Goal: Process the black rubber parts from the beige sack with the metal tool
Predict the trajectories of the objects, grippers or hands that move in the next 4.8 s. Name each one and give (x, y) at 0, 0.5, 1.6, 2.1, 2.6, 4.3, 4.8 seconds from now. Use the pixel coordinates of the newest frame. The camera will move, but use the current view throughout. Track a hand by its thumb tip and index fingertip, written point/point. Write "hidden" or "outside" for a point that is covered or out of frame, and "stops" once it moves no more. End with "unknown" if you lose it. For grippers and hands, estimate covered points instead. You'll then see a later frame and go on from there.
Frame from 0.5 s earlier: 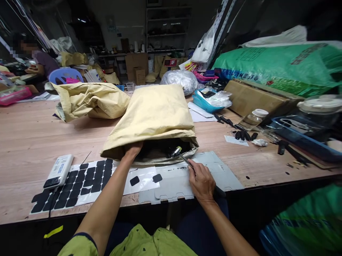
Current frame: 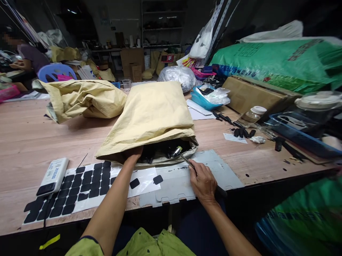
small metal hammer with black grip: (192, 166) (192, 166) (193, 168) (190, 177) (186, 193) (192, 167) (191, 166)
right hand: (191, 166)/(189, 159) (191, 167)/(189, 160) (191, 166)/(189, 160) (189, 180)/(185, 166) (184, 198)/(179, 181) (190, 167)/(187, 160) (189, 167)/(187, 160)

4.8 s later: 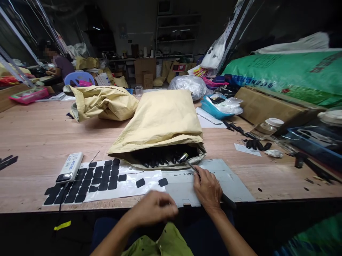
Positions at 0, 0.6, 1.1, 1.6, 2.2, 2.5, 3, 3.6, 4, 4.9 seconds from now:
small metal hammer with black grip: (198, 173) (198, 174) (199, 174) (196, 181) (183, 198) (177, 200) (201, 173) stops
long black rubber part: hidden (138, 163) (167, 180) (166, 179) (164, 180) (164, 181) (165, 181) (159, 222) hidden hidden
left hand: (173, 208)/(175, 211) (143, 161)/(139, 164) (168, 182)/(168, 177) (166, 182)/(165, 179) (166, 182)/(165, 180) (166, 181)/(165, 181) (165, 182)/(165, 179) (163, 229)/(164, 225) unknown
right hand: (196, 173)/(195, 166) (196, 173)/(194, 166) (197, 174)/(195, 166) (192, 183)/(189, 177) (182, 203)/(177, 184) (178, 206)/(172, 188) (201, 172)/(199, 165) stops

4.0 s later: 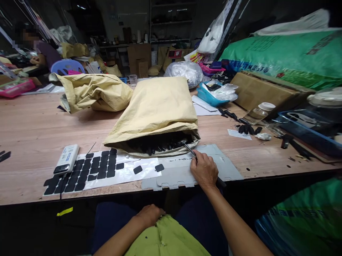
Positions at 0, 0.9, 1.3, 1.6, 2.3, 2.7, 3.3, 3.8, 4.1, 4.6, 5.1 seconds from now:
small metal hammer with black grip: (196, 156) (196, 157) (196, 157) (196, 156) (182, 179) (174, 181) (196, 152) stops
long black rubber part: hidden (146, 150) (162, 164) (162, 163) (162, 163) (162, 163) (163, 162) (161, 207) hidden hidden hidden
right hand: (195, 158)/(193, 151) (195, 158)/(194, 151) (195, 158)/(194, 151) (195, 157)/(193, 151) (180, 183)/(176, 168) (175, 183)/(169, 169) (194, 151)/(193, 145) stops

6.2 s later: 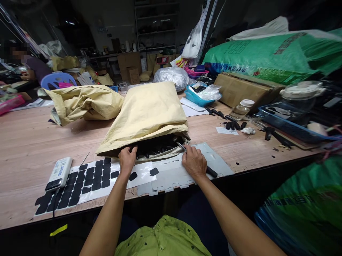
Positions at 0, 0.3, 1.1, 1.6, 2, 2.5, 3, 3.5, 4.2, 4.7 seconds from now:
small metal hammer with black grip: (190, 154) (190, 154) (179, 181) (178, 185) (181, 170) (187, 157) stops
long black rubber part: (133, 148) (156, 168) (158, 172) (158, 172) (159, 172) (158, 172) (149, 206) hidden hidden hidden
long black rubber part: hidden hidden hidden hidden hidden hidden hidden hidden (145, 154) (156, 169)
left hand: (137, 147)/(136, 152) (156, 168)/(156, 166) (158, 174)/(159, 172) (159, 174)/(159, 172) (159, 175)/(159, 172) (160, 175)/(159, 173) (154, 208)/(154, 203) (166, 202)/(168, 200) (146, 157)/(144, 155) (157, 171)/(156, 167)
right hand: (186, 153)/(185, 146) (186, 153)/(185, 146) (179, 183)/(173, 169) (177, 190)/(171, 175) (181, 171)/(177, 161) (185, 156)/(183, 149) stops

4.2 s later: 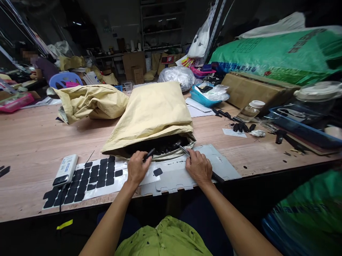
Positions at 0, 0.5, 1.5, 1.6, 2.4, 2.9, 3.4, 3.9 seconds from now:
small metal hammer with black grip: (192, 157) (192, 158) (195, 171) (194, 170) (184, 169) stops
long black rubber part: (149, 154) (160, 170) (161, 171) stops
left hand: (149, 156)/(148, 155) (161, 172)/(159, 167) (162, 174)/(160, 169) (163, 174)/(160, 169) (164, 175)/(161, 169) (164, 175)/(162, 169) (117, 166)/(115, 162) (73, 177)/(60, 182)
right hand: (189, 158)/(188, 150) (190, 158)/(188, 151) (190, 171)/(191, 165) (189, 170)/(191, 164) (182, 167)/(183, 162) stops

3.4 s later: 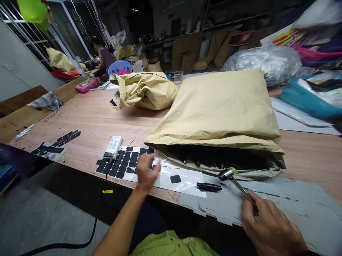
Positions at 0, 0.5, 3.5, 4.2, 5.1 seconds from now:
small metal hammer with black grip: (250, 200) (249, 199) (248, 199) (261, 207) (254, 220)
left hand: (158, 161)/(156, 156) (117, 154)/(107, 155) (117, 157)/(110, 157) (209, 193)/(209, 181) (214, 188)/(214, 184)
right hand: (251, 200)/(251, 190) (251, 199)/(252, 190) (250, 200)/(249, 189) (256, 204)/(252, 193) (248, 223)/(242, 198)

